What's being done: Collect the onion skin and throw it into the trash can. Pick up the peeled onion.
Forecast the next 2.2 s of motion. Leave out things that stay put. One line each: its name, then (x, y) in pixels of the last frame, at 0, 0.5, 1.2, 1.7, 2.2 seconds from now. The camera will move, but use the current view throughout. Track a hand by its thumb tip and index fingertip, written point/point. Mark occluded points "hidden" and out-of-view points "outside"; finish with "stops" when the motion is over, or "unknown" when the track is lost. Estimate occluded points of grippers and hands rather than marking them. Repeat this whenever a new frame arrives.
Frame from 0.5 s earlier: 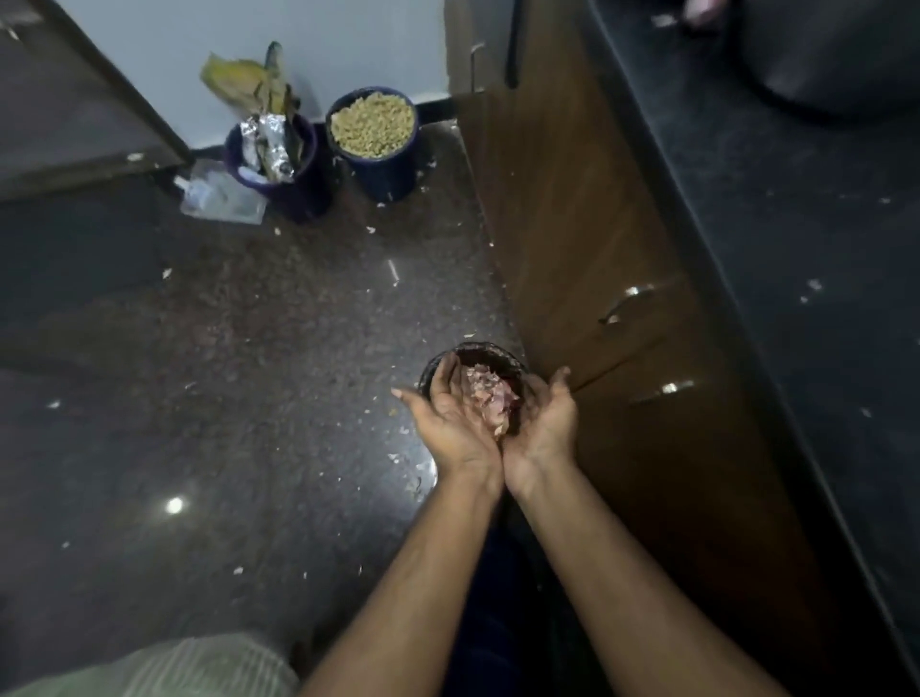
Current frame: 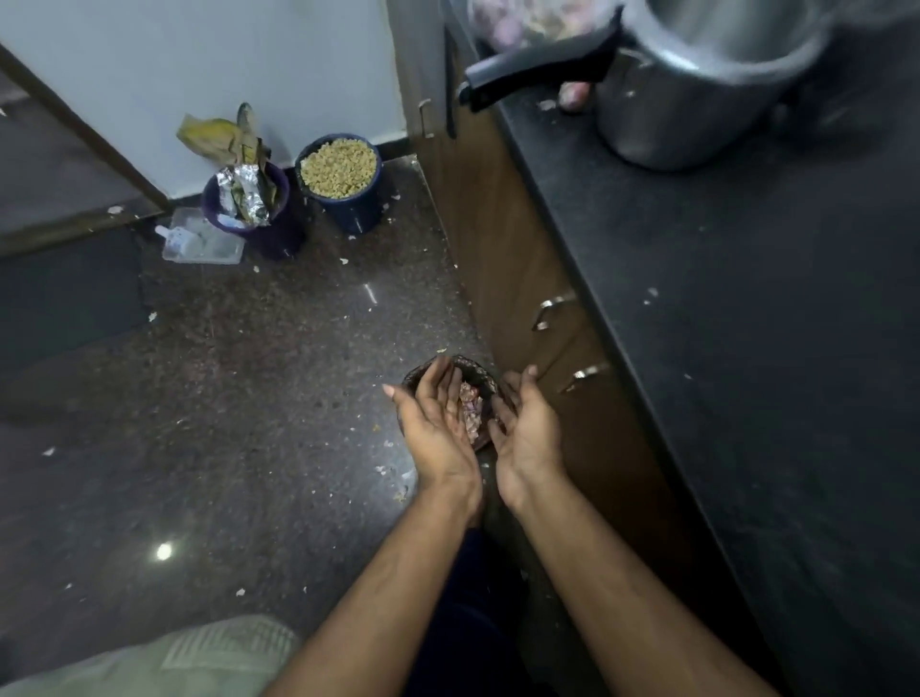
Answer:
left hand: (390, 387)/(446, 360) (744, 680)/(835, 617) outside outside outside
right hand: (527, 372)/(499, 372) outside outside outside outside

